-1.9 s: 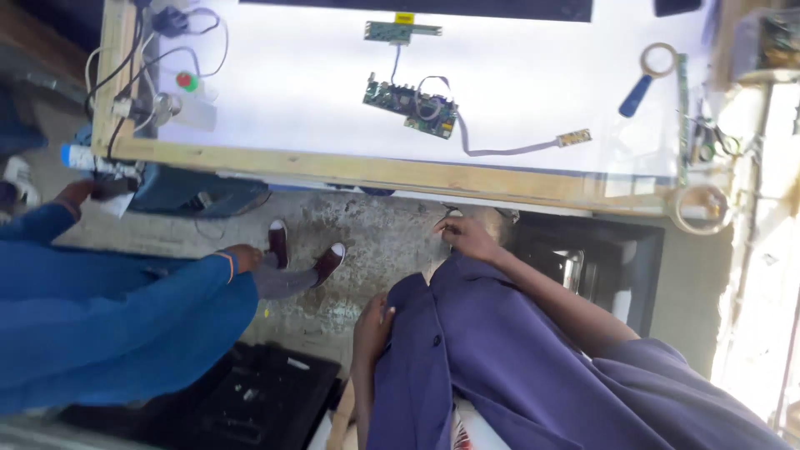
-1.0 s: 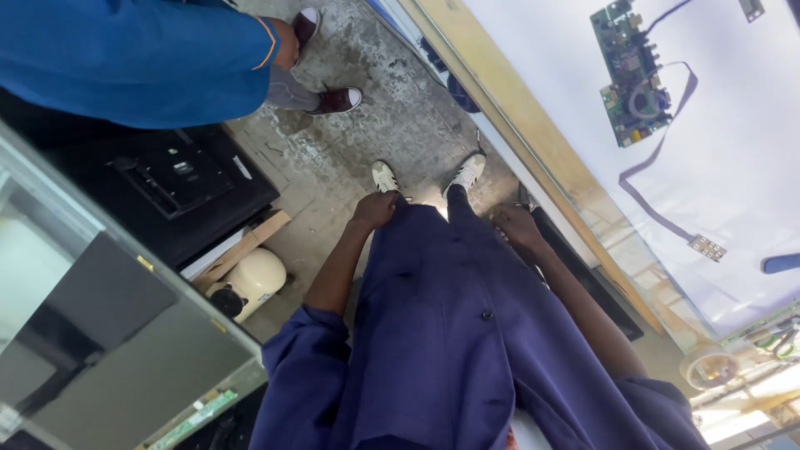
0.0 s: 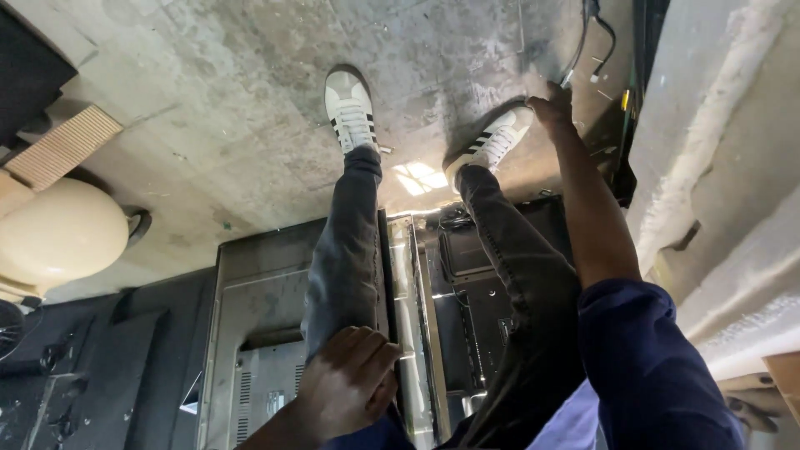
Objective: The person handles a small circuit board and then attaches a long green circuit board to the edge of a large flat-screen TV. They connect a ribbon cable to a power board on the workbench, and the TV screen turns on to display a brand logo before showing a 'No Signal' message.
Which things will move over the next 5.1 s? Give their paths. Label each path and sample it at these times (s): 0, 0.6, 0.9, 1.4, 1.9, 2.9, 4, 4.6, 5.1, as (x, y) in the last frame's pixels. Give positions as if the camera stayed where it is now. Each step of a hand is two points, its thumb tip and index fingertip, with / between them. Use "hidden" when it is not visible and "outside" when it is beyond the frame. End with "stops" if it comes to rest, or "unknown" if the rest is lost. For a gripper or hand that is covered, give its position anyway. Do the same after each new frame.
black power cable with white connector: (570, 72) (483, 179) outside hidden hidden hidden hidden hidden hidden
left hand: (380, 377)/(397, 356) (438, 355)/(450, 329) outside unknown
right hand: (525, 97)/(545, 80) (492, 214)/(492, 202) outside unknown

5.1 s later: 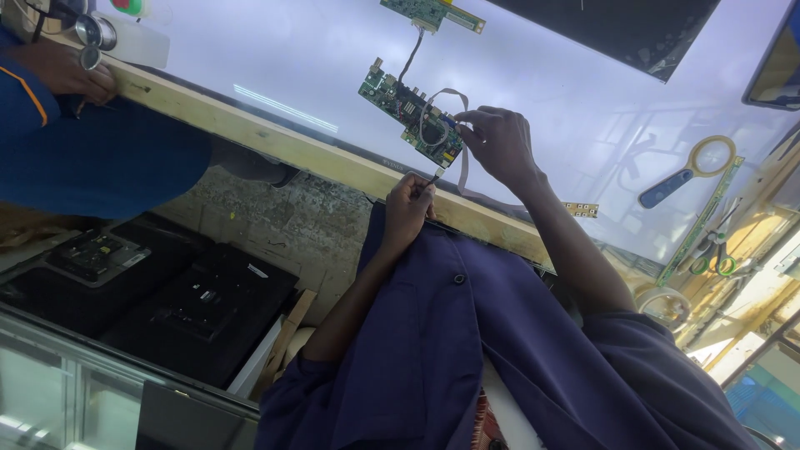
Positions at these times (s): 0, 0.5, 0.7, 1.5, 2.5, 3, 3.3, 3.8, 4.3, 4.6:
black power cable with white connector: (432, 180) (436, 179) (436, 178) (436, 176) (433, 175) (435, 174) (434, 174) (428, 187) (425, 194) (425, 194)
green main circuit board: (412, 115) (413, 115) (412, 114) (413, 116) (411, 113) (410, 114) (413, 114) (426, 126) stops
small yellow button board with ribbon cable: (581, 210) (581, 210) (581, 210) (581, 210) (581, 210) (581, 210) (581, 210) (580, 206) (574, 207) (568, 182)
left hand: (431, 190)/(434, 193) (434, 188)/(436, 194) (433, 189)/(436, 194) (434, 185)/(435, 191) (435, 182)/(439, 184) (438, 182)/(440, 183) (438, 182)/(439, 186) (436, 192)/(431, 183) (534, 212)/(548, 194) (567, 193)/(568, 199)
right hand: (462, 125)/(458, 118) (452, 124)/(458, 116) (455, 125)/(457, 116) (456, 125)/(458, 120) (457, 127)/(456, 121) (457, 126)/(457, 122) (462, 133)/(460, 110) (594, 222)/(607, 197) (594, 215)/(601, 206) (593, 191)/(604, 169)

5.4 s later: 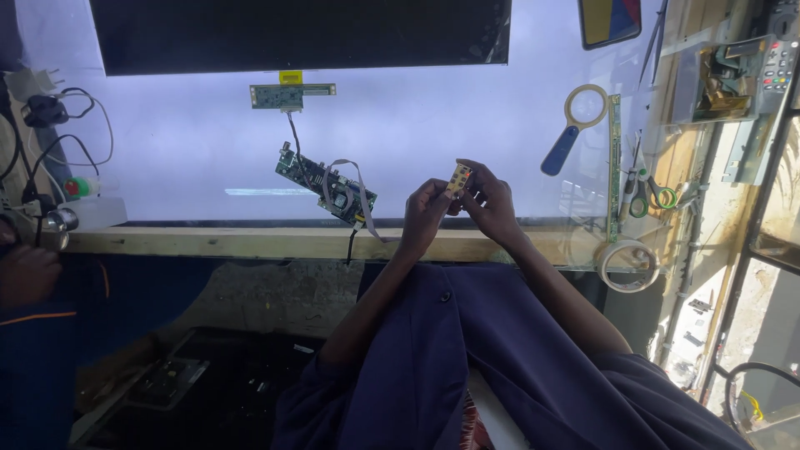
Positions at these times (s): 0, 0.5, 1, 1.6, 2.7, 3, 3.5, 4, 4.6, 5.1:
right hand: (460, 193)/(458, 161) (460, 197)/(459, 162) (456, 197)/(454, 165) (454, 197)/(454, 168) (457, 193)/(455, 167) (456, 194)/(453, 168) (455, 203)/(459, 176) (454, 193)/(455, 164) (458, 195)/(456, 166) (467, 177)/(462, 148)

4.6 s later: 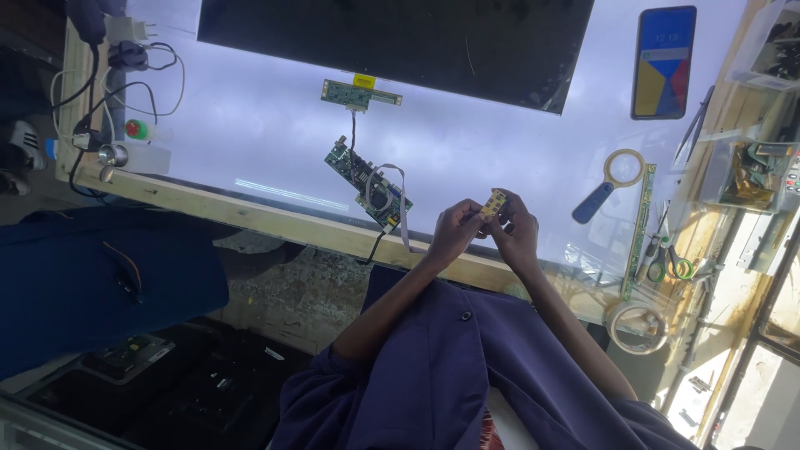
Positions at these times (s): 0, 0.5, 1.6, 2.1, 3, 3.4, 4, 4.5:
thin white strip: (469, 54) (469, 54) (447, 93) hidden hidden hidden hidden hidden
right hand: (490, 218)/(494, 191) (506, 200)/(504, 175) (466, 111)/(472, 126) unknown

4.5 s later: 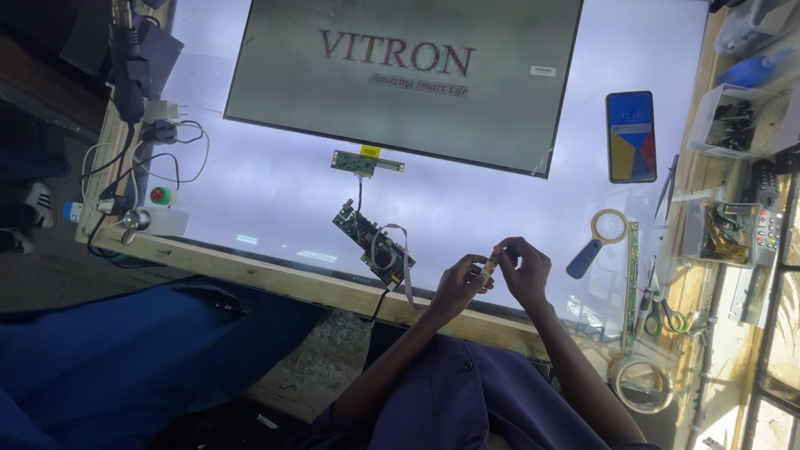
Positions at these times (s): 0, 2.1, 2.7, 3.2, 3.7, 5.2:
left hand: (487, 276)/(490, 263) (254, 67)/(244, 41) (252, 63)/(243, 37) (257, 78)/(253, 53) (300, 231)/(309, 223) (298, 227)/(278, 219)
right hand: (497, 246)/(501, 247) (511, 246)/(514, 252) (515, 249)/(517, 254) (520, 246)/(518, 252) (511, 242)/(511, 247) (370, 163)/(366, 151)

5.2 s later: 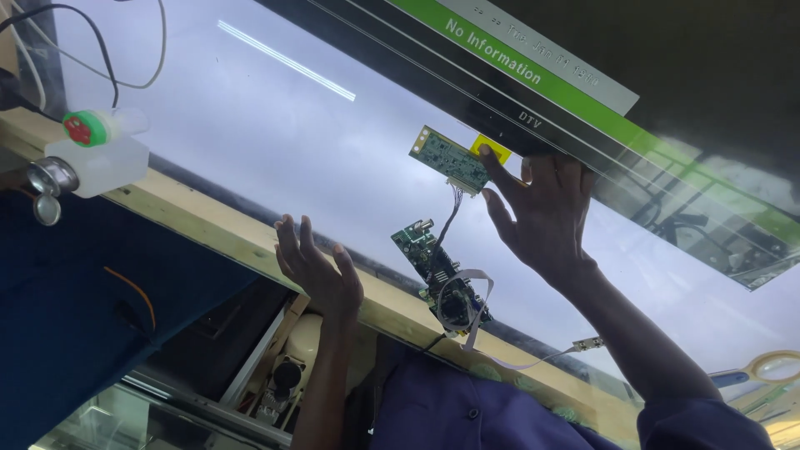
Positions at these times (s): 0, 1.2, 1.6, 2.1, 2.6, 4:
left hand: (338, 248)/(304, 218) (336, 261)/(302, 231) (337, 277)/(305, 248) (337, 281)/(306, 255) (331, 278)/(303, 249) (327, 279)/(304, 254)
right hand: (486, 190)/(485, 155) (528, 232)/(533, 204) (559, 362)/(562, 342) (688, 414)/(712, 399) outside (789, 407)/outside

